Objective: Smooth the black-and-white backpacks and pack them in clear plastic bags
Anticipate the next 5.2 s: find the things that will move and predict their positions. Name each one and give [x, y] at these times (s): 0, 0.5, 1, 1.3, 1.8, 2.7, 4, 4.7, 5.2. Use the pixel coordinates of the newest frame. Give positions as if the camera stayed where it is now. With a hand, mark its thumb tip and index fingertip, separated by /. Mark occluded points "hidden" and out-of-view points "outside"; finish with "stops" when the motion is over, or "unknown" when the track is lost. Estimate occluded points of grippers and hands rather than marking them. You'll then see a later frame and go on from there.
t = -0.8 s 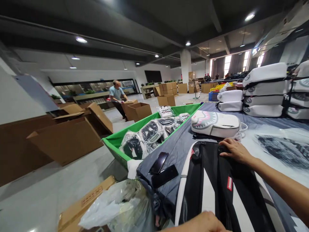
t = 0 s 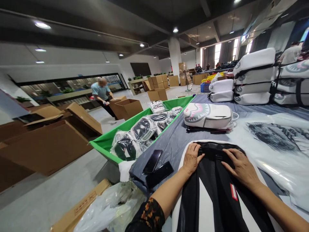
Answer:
black-and-white backpack: [218, 190] [211, 172] [214, 176] [215, 177] [224, 184] [227, 178] [206, 169] [221, 177] [243, 190]
left hand: [202, 154]/[201, 147] [198, 151]/[188, 138] [200, 152]/[188, 136] [201, 152]/[190, 136] [219, 153]/[215, 143] [219, 163]/[222, 162] [187, 153]/[189, 154] [203, 152]/[198, 145] [212, 160]/[209, 152]
right hand: [225, 160]/[223, 150] [197, 141]/[190, 143] [195, 141]/[193, 143] [194, 140]/[195, 142] [241, 152]/[239, 148] [254, 180]/[247, 168] [199, 156]/[194, 156] [214, 158]/[209, 156] [225, 168]/[218, 168]

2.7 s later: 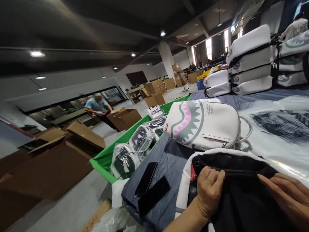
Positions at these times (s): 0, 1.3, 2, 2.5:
black-and-white backpack: [237, 197] [206, 187] [228, 199] [263, 219]
left hand: [222, 175]/[227, 174] [182, 165]/[185, 165] [202, 161]/[194, 152] [213, 173]/[209, 160]
right hand: [276, 195]/[262, 180] [194, 169]/[189, 169] [213, 173]/[206, 169] [231, 187]/[221, 185]

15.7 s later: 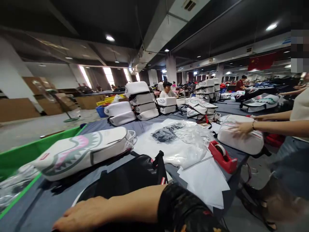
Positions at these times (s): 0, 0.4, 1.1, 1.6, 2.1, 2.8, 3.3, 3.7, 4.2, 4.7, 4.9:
black-and-white backpack: [123, 187] [123, 198] [124, 231] [138, 220] [127, 220] outside [131, 223] [127, 218] [139, 222] [137, 209] [130, 211]

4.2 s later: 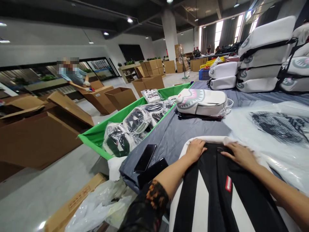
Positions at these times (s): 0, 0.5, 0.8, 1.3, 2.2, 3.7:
black-and-white backpack: [220, 187] [220, 176] [215, 171] [217, 175] [219, 163] [220, 168]
left hand: [206, 149]/[205, 147] [231, 166]/[218, 144] [228, 163]/[219, 142] [218, 147]/[217, 139] [224, 180]/[226, 171] [230, 180]/[230, 159]
right hand: [223, 152]/[225, 148] [219, 142]/[219, 142] [201, 137]/[199, 134] [206, 142]/[203, 137] [215, 188]/[212, 185] unknown

